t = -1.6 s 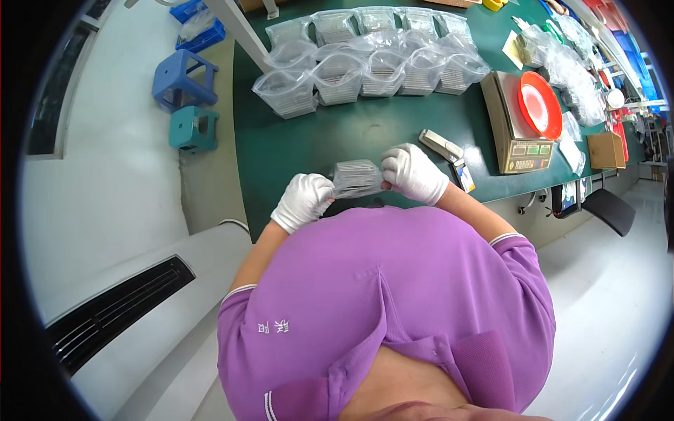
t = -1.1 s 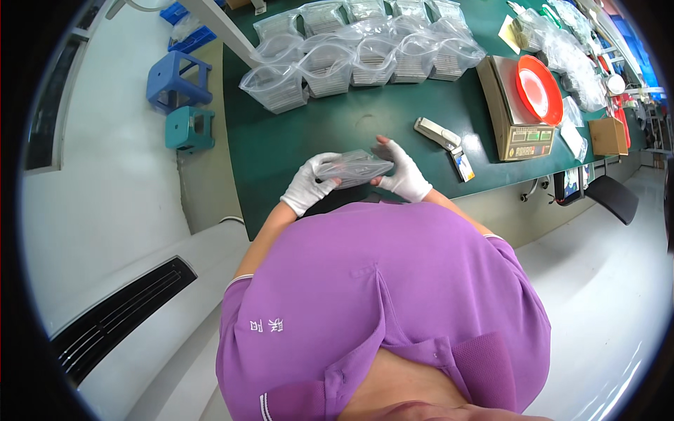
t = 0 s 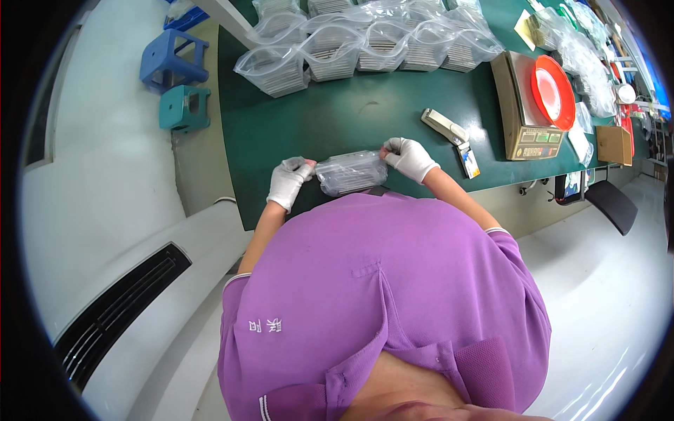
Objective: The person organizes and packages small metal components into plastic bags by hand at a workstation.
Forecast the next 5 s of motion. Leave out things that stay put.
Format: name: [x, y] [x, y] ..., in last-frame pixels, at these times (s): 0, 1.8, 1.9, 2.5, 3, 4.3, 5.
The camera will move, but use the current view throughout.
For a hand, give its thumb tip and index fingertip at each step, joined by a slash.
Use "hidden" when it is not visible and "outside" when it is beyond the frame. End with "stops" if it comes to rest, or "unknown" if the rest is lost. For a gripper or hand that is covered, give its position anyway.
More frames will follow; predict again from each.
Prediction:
clear plastic bag of metal pins: [351, 173] [337, 177] [338, 177] [351, 168] stops
left hand: [314, 165]/[313, 165] [335, 175]/[328, 167] [335, 172]/[329, 163] [321, 157]/[325, 161] [317, 159]/[318, 161] [341, 163]/[339, 157] [311, 173]/[307, 174]
right hand: [385, 156]/[383, 155] [337, 167]/[336, 162] [336, 166]/[335, 161] [376, 155]/[374, 156] [380, 155]/[382, 152] [365, 161]/[365, 156] [377, 165]/[383, 161]

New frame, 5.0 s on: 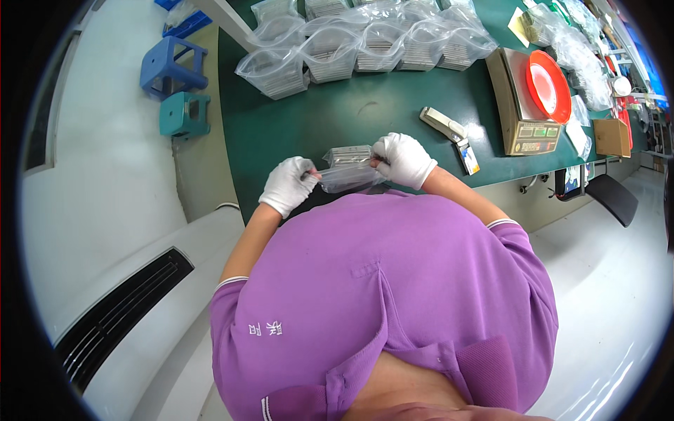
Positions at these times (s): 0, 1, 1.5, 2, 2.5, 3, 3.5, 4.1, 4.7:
clear plastic bag of metal pins: [349, 168] [359, 170] [353, 169] [350, 166] [353, 166] [358, 166] [356, 166] [361, 163] [364, 163]
beige stapler: [443, 124] [443, 124] [443, 124] [443, 124] [443, 124] [443, 124] [443, 124] [426, 116] [384, 99]
left hand: [312, 175]/[307, 175] [336, 193]/[346, 168] [336, 172]/[336, 172] [327, 155]/[329, 161] [354, 156]/[348, 156] [354, 180]/[351, 163] [332, 177]/[333, 170] [360, 173]/[352, 167] [363, 164]/[355, 160]
right hand: [377, 165]/[382, 160] [385, 184]/[372, 165] [376, 163]/[371, 160] [372, 143]/[374, 148] [378, 147]/[376, 142] [372, 167]/[371, 159] [382, 161]/[381, 157] [420, 123]/[430, 118] [370, 109]/[375, 99]

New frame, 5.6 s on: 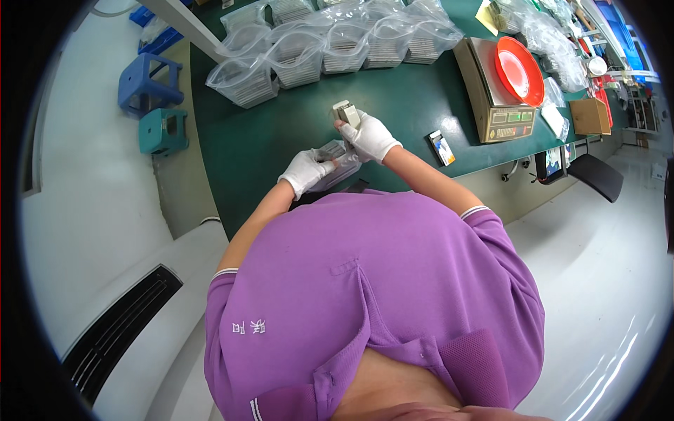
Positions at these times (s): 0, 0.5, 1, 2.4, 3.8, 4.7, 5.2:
clear plastic bag of metal pins: [337, 164] [334, 163] [324, 168] [330, 164] [312, 167] [253, 23] [246, 23]
beige stapler: [347, 118] [342, 118] [321, 128] [393, 123] stops
left hand: [337, 164]/[332, 162] [329, 176]/[326, 157] [321, 177]/[315, 159] [318, 191]/[314, 192] [325, 165]/[316, 148] [249, 37]/[243, 40] [243, 33]/[240, 30]
right hand: [336, 124]/[345, 121] [329, 126]/[338, 119] [310, 136]/[319, 131] [357, 177]/[356, 172] [327, 157]/[326, 152] [244, 5]/[245, 4] [249, 23]/[249, 8]

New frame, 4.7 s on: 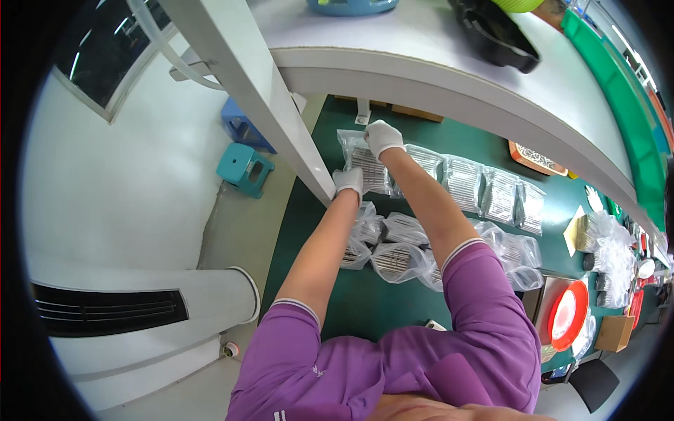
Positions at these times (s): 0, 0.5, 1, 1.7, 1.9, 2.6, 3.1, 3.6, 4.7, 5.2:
clear plastic bag of metal pins: [354, 254] [354, 254] [354, 254] [354, 254] [354, 254] [334, 253] [352, 337] [354, 331] [353, 337] [353, 325]
left hand: [354, 172]/[348, 167] [351, 166]/[350, 159] [355, 172]/[349, 155] [365, 168]/[352, 154] [365, 192]/[360, 178] [311, 244]/[313, 249] [349, 336]/[350, 329] [351, 332]/[346, 326] [339, 333]/[336, 317] [361, 326]/[363, 309]
right hand: [365, 136]/[366, 133] [361, 163]/[368, 144] [351, 180]/[350, 154] [368, 167]/[374, 146] [397, 181]/[393, 164] [360, 264]/[360, 256] [361, 357]/[364, 344] [357, 349]/[358, 338] [351, 342]/[357, 337] [357, 346]/[359, 331]

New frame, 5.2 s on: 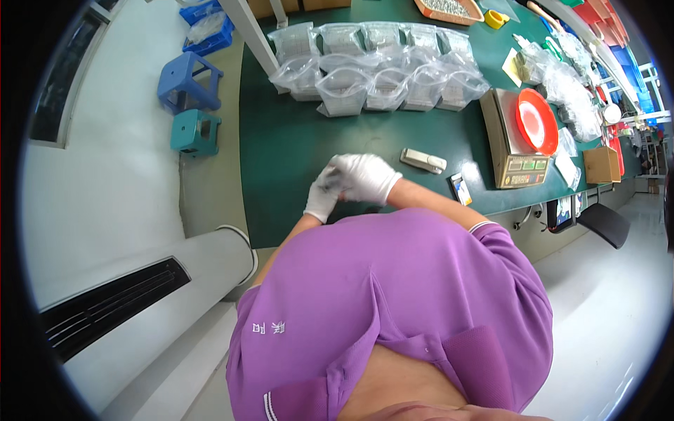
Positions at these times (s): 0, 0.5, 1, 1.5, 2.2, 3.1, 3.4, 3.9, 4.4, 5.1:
clear plastic bag of metal pins: [336, 181] [342, 178] [351, 199] [350, 197] [352, 196] [351, 194] [351, 196] [351, 193] [352, 206] [353, 194]
left hand: [344, 181]/[341, 166] [330, 168]/[332, 170] [330, 199]/[333, 202] [319, 195]/[319, 197] [329, 198]/[325, 199] [333, 200]/[332, 197] [324, 224]/[320, 206] [327, 204]/[312, 185] [336, 217]/[335, 218] [345, 185]/[338, 179]
right hand: [345, 190]/[341, 172] [368, 174]/[364, 165] [371, 192]/[369, 194] [375, 180]/[376, 183] [376, 188]/[375, 186] [370, 193]/[370, 189] [383, 210]/[380, 198] [383, 194]/[382, 172] [377, 216]/[373, 212] [380, 176]/[376, 181]

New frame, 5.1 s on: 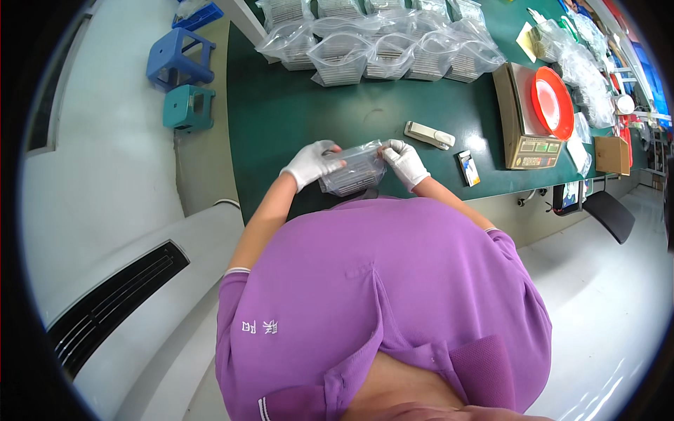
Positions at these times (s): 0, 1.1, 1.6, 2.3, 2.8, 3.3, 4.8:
beige stapler: [430, 135] [430, 135] [430, 135] [430, 135] [430, 135] [430, 135] [354, 127]
left hand: [343, 161]/[337, 153] [364, 172]/[358, 169] [358, 174]/[359, 173] [341, 194]/[339, 164] [346, 192]/[341, 173] [342, 186]/[340, 173] [360, 169]/[355, 168]
right hand: [382, 151]/[377, 155] [375, 172]/[375, 163] [383, 163]/[379, 157] [381, 169]/[383, 163] [381, 168]/[382, 163] [381, 156]/[382, 157] [347, 138]/[360, 130]

